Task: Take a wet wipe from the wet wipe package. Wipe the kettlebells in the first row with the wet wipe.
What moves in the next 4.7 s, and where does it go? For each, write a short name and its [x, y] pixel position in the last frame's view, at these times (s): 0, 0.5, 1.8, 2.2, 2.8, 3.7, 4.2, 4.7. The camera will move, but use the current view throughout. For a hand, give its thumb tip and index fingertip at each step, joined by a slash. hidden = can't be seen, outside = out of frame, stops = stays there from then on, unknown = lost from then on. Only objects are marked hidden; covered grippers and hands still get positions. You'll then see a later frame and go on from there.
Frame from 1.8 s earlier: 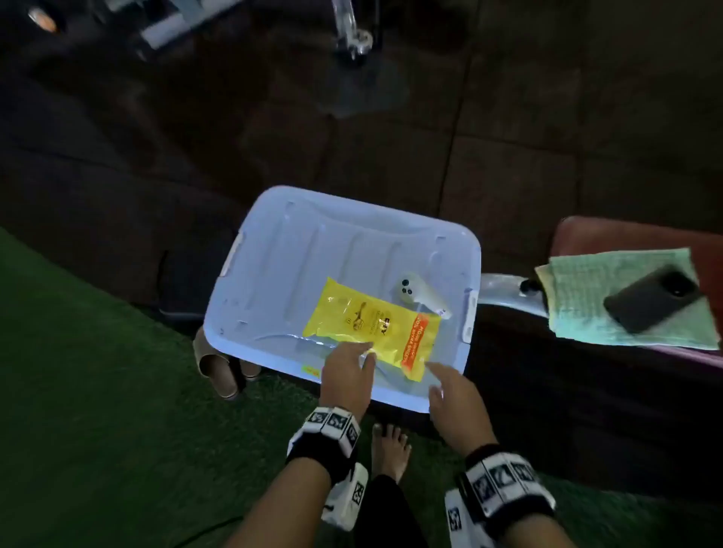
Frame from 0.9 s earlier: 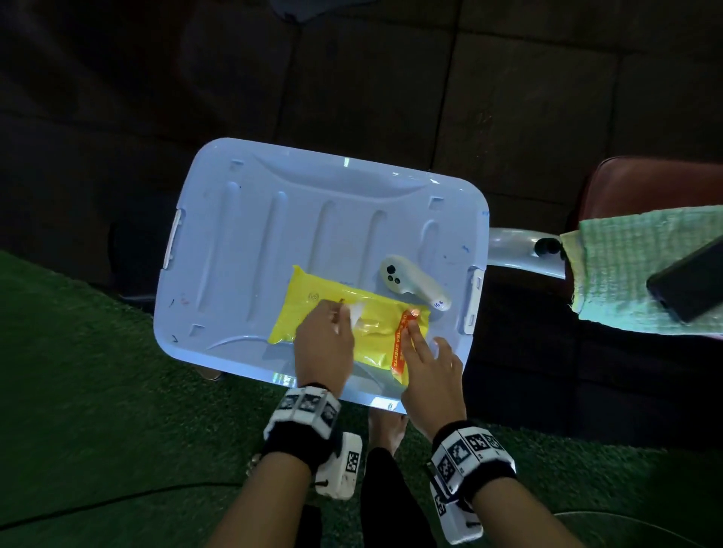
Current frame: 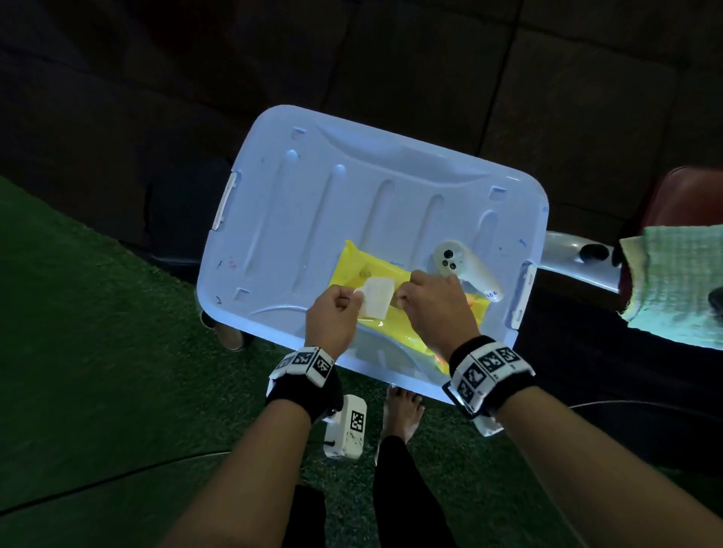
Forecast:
yellow wet wipe package: [402, 303] [404, 306] [467, 386] hidden hidden hidden hidden hidden
white wet wipe: hidden [474, 327] outside outside outside outside outside outside
left hand: [359, 291]/[356, 300] [370, 286]/[371, 289] outside/[612, 539] outside outside outside outside outside
right hand: [406, 297]/[404, 306] [489, 318]/[500, 318] outside outside outside outside outside outside

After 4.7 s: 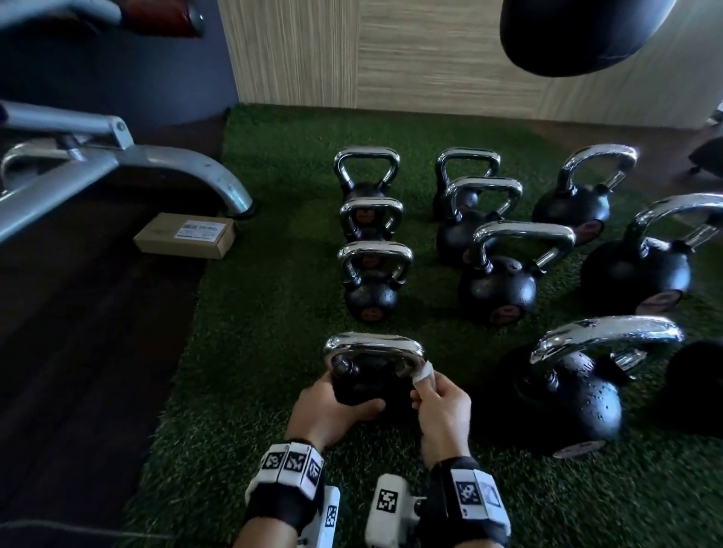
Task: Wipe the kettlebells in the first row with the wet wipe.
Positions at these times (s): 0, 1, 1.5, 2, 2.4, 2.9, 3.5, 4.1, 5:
white wet wipe: [424, 374] [329, 355] [365, 326] [329, 355] [338, 376] [350, 341] [357, 329] [365, 322] hidden
left hand: [384, 406]/[358, 387] [323, 346]/[322, 339] [358, 339]/[363, 321] [318, 354]/[316, 338] [330, 380]/[321, 363] [354, 346]/[349, 336] [356, 328]/[359, 325] [363, 333]/[370, 326] [367, 408]/[376, 398]
right hand: [422, 374]/[410, 382] [407, 401]/[434, 385] [387, 372]/[395, 369] [389, 371]/[397, 368] [388, 384]/[395, 366] [406, 407]/[389, 387] [389, 381]/[393, 362] stops

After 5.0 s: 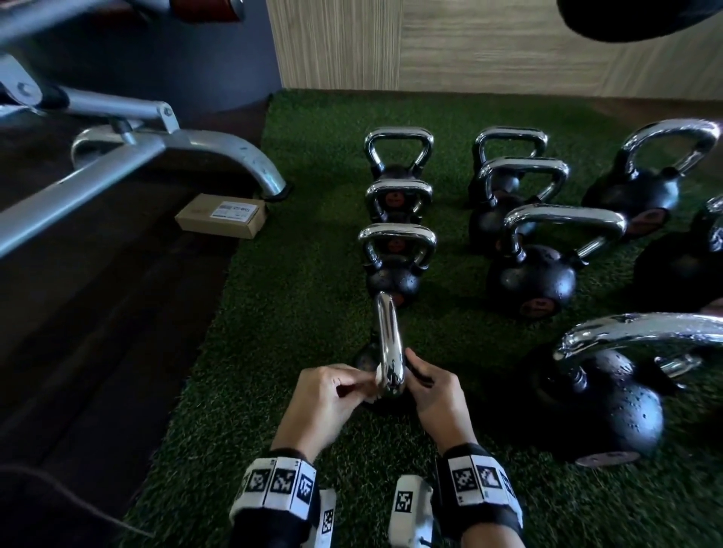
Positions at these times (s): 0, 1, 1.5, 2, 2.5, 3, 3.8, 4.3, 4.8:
white wet wipe: hidden [371, 306] [412, 320] [381, 307] [366, 282] [361, 297] [376, 347] [379, 357] [376, 344]
small black kettlebell with chrome handle: [387, 357] [387, 353] [388, 356] [375, 344] [366, 340] [369, 341] [366, 335] [367, 348] [368, 348]
left hand: [374, 390]/[383, 381] [364, 292]/[350, 300] [412, 391]/[387, 339] [393, 379]/[384, 344] [393, 371]/[383, 337] [394, 372]/[386, 338] [389, 369]/[394, 353] [388, 384]/[376, 362] [392, 385]/[381, 335]
right hand: [399, 368]/[404, 351] [376, 304]/[377, 298] [418, 312]/[420, 308] [390, 305]/[380, 305] [369, 283]/[367, 275] [365, 300]/[362, 290] [372, 342]/[365, 333] [368, 348]/[363, 354] [368, 333]/[358, 332]

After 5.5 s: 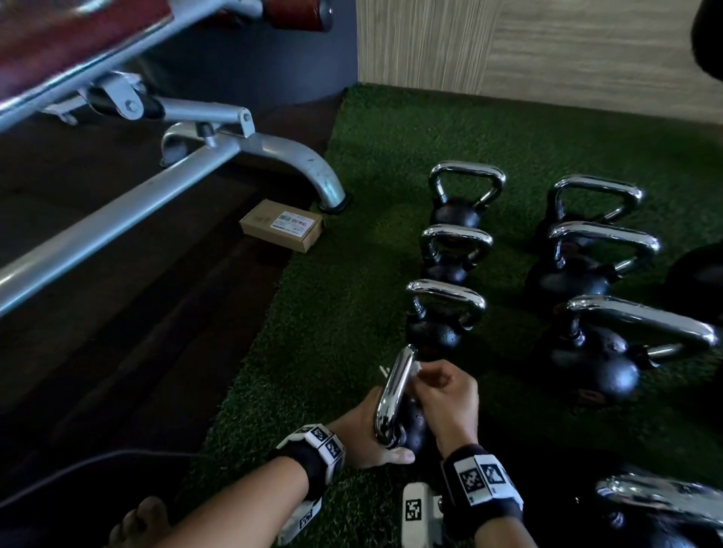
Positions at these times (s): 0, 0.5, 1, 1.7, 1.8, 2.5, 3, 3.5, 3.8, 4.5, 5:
white wet wipe: [411, 371] [420, 376] [430, 380] [455, 376] [459, 376] [490, 371] [467, 281] [434, 280] [460, 287] [493, 309] [497, 302]
small black kettlebell with chrome handle: [400, 409] [404, 415] [401, 425] [410, 433] [412, 432] [428, 435] [428, 435] [428, 435] [428, 435] hidden hidden
small black kettlebell with chrome handle: [441, 318] [441, 318] [441, 318] [441, 318] [441, 318] [441, 318] [434, 308] [429, 302] [437, 300] [443, 294] [443, 289]
left hand: [411, 456]/[402, 388] [414, 461]/[411, 387] [387, 488]/[394, 395] [384, 427]/[398, 392] [386, 424]/[400, 389] [385, 357]/[389, 322] [433, 327]/[433, 314] [435, 323]/[434, 316] [434, 323]/[436, 313] [434, 323]/[439, 310] [387, 296]/[399, 286]
right hand: [410, 377]/[414, 372] [422, 383]/[422, 381] [428, 392]/[400, 361] [454, 432]/[454, 422] [455, 440]/[455, 423] [487, 375]/[462, 348] [473, 286]/[466, 275] [446, 287]/[437, 284] [477, 299]/[461, 294] [487, 317]/[482, 319] [497, 308]/[508, 308]

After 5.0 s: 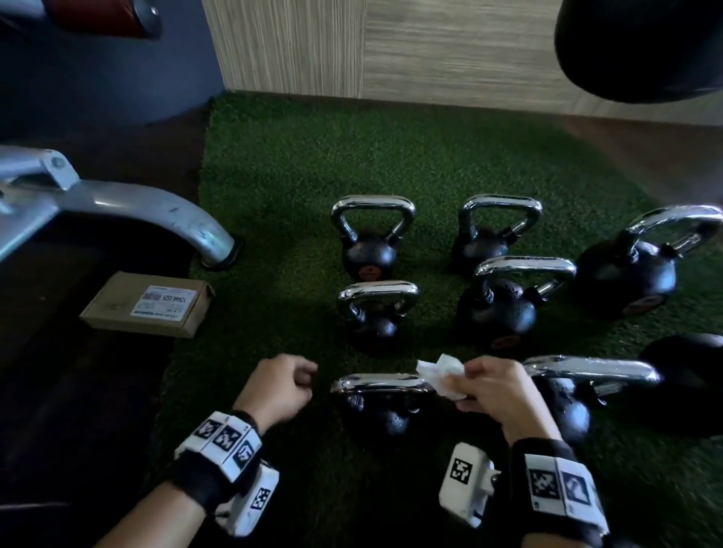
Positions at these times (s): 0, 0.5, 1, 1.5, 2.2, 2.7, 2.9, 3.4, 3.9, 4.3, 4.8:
white wet wipe: [442, 374] [372, 341] [375, 369] [363, 384] [341, 414] [347, 366] [352, 370] [352, 360] [370, 377] [398, 427] [373, 425]
left hand: [311, 393]/[323, 371] [362, 323]/[381, 333] [373, 366]/[379, 341] [360, 379]/[362, 367] [337, 409]/[344, 403] [346, 359]/[350, 357] [356, 377]/[357, 373] [353, 355]/[349, 378] [372, 375]/[371, 383] [406, 417]/[387, 435] [379, 424]/[379, 421]
right hand: [443, 383]/[455, 380] [378, 338]/[393, 324] [443, 402]/[426, 372] [393, 419]/[407, 405] [393, 415]/[408, 402] [405, 426]/[396, 418] [394, 396]/[384, 386] [393, 381]/[385, 370] [391, 388]/[380, 380] [379, 405]/[378, 388] [393, 390]/[389, 376]

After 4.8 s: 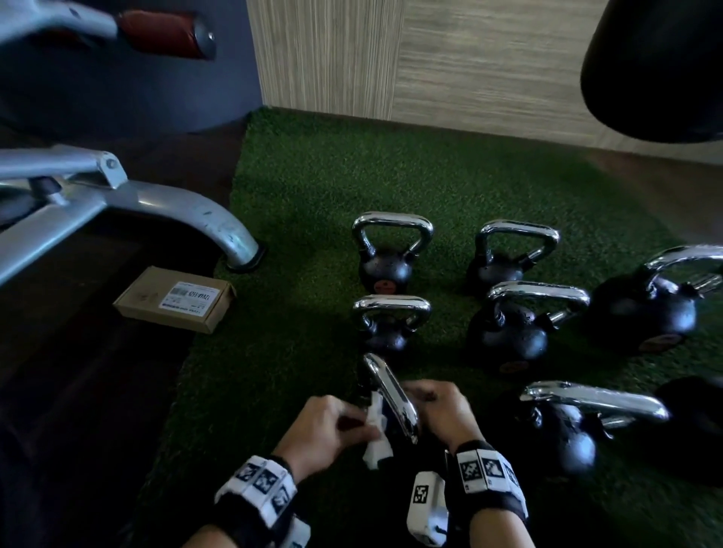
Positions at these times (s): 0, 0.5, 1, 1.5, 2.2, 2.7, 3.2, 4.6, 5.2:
white wet wipe: [376, 433] [356, 363] [423, 344] [409, 375] [390, 365] [390, 346] [388, 379] [362, 389] [392, 390]
small black kettlebell with chrome handle: [390, 404] [384, 407] [380, 403] [384, 405] [378, 401] [376, 400] [375, 391] [376, 408] [378, 411]
left hand: [383, 432]/[382, 430] [362, 356]/[354, 373] [379, 446]/[350, 367] [407, 449]/[359, 362] [388, 435]/[382, 350] [386, 440]/[373, 347] [383, 430]/[379, 356] [380, 450]/[391, 387] [383, 457]/[387, 371]
right hand: [398, 402]/[395, 388] [356, 377]/[354, 344] [423, 352]/[428, 341] [409, 388]/[408, 373] [382, 371]/[379, 359] [390, 357]/[383, 343] [382, 386]/[385, 380] [368, 412]/[361, 403] [379, 396]/[386, 387]

